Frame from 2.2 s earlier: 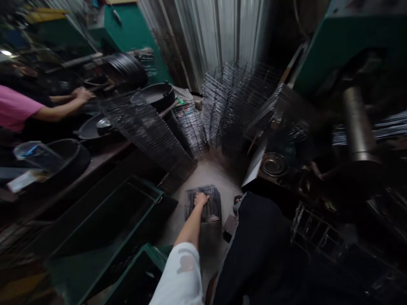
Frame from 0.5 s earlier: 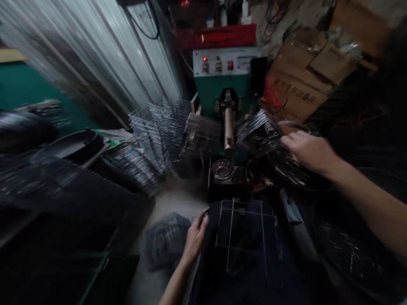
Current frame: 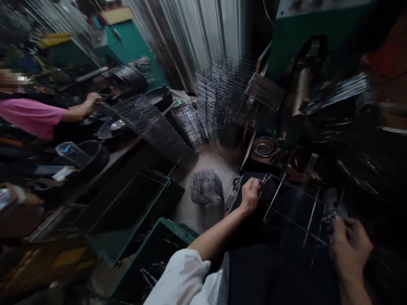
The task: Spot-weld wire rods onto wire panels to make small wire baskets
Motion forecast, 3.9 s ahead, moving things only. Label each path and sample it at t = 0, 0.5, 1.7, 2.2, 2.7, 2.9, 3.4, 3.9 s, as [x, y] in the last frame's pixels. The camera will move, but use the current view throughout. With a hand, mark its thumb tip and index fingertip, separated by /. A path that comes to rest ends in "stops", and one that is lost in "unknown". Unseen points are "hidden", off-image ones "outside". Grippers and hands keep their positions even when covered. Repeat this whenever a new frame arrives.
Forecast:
wire grid basket body: [294, 216] [286, 204] [290, 203] [290, 201] [295, 203] [295, 203] [303, 197] [290, 203]
left hand: [257, 179]/[264, 183] [255, 178]/[258, 177] [261, 186]/[264, 175] [258, 186]/[264, 174] [251, 176]/[254, 164] unknown
right hand: [335, 213]/[338, 217] [326, 206]/[326, 199] [326, 212]/[321, 198] [325, 211]/[319, 198] [338, 214]/[330, 203] [356, 197]/[355, 183] [343, 193]/[344, 178] [326, 212]/[324, 196]

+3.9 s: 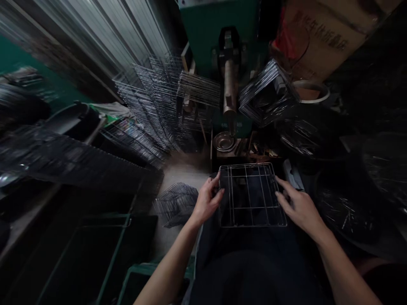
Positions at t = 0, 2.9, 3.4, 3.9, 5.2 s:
rectangular wire frame: hidden hidden [375, 120] [269, 175] [253, 202]
left hand: [223, 189]/[222, 173] [218, 191]/[217, 176] [225, 184]/[217, 171] [229, 178]/[221, 161] [217, 202]/[218, 190]

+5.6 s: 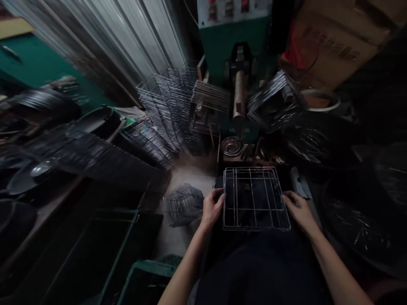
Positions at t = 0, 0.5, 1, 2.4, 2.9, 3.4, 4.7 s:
wire grid basket body: [254, 199] [254, 199] [254, 200] [252, 201] [264, 206] [265, 178] [258, 178]
left hand: [224, 194]/[225, 189] [226, 195]/[225, 184] [227, 195]/[225, 186] [256, 172]/[258, 159] [260, 185]/[273, 159] [259, 179]/[260, 145] [249, 195]/[245, 166]
right hand: [281, 195]/[279, 197] [279, 197]/[275, 189] [281, 200]/[275, 193] [302, 227]/[296, 219] [337, 227]/[329, 229] [362, 220]/[353, 221] [262, 195]/[253, 190]

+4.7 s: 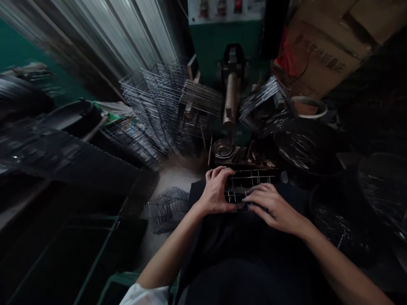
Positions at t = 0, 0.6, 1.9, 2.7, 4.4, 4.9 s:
wire grid basket body: [248, 188] [237, 166] [230, 156] [229, 146] hidden hidden
bunch of short wire rods: hidden hidden hidden hidden [378, 199] [387, 204]
left hand: [238, 206]/[235, 174] [228, 180]/[223, 153] [228, 165]/[222, 139] [226, 149]/[220, 124] unknown
right hand: [251, 207]/[242, 202] [238, 179]/[227, 172] [236, 163]/[228, 157] [235, 144]/[236, 138] [366, 196]/[366, 197] [377, 205]/[375, 201]

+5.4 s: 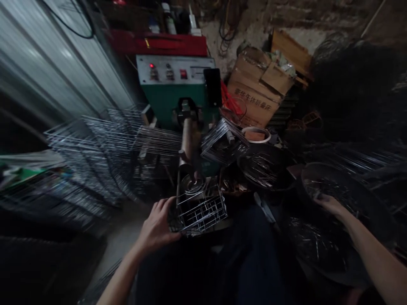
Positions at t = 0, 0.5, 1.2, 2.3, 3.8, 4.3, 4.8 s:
wire grid basket body: [200, 209] [195, 214] [179, 218] [179, 209] [181, 195] stops
bunch of short wire rods: [318, 197] [236, 198] [201, 211] [203, 205] [203, 189] [201, 184] [223, 197]
left hand: [178, 229]/[176, 198] [175, 240]/[172, 204] [160, 245]/[158, 210] [164, 230]/[159, 200] [164, 207]/[160, 182] [165, 203]/[162, 179] [164, 215]/[154, 192]
right hand: [315, 189]/[319, 196] [232, 205]/[233, 204] [206, 218]/[195, 211] [198, 205]/[191, 201] [197, 188]/[198, 190] [197, 185]/[197, 188] [217, 200]/[224, 199]

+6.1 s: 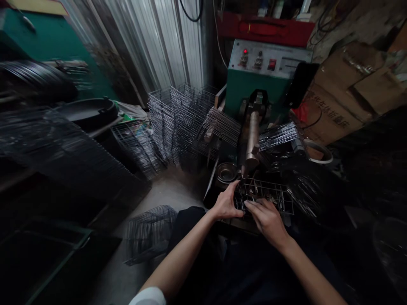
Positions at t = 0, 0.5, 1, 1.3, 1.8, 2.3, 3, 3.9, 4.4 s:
wire grid basket body: [264, 198] [263, 193] [258, 186] [256, 185] [256, 178] [253, 175] [253, 183] [235, 209] [264, 206]
bunch of short wire rods: [251, 203] [249, 195] [250, 189] [254, 194] [255, 187] [253, 181] [282, 210] [246, 222] [248, 210]
left hand: [243, 212]/[241, 180] [242, 206]/[239, 175] [240, 196]/[237, 168] [240, 197]/[236, 169] [239, 189]/[237, 163] [239, 186]/[236, 160] [232, 203]/[226, 182] [210, 221]/[207, 188] [244, 218]/[242, 184]
right hand: [253, 210]/[242, 202] [251, 202]/[242, 195] [248, 188]/[247, 190] [248, 188]/[248, 189] [251, 181]/[249, 182] [250, 179]/[249, 181] [279, 211]/[283, 211] [263, 239]/[251, 230] [253, 218]/[241, 208]

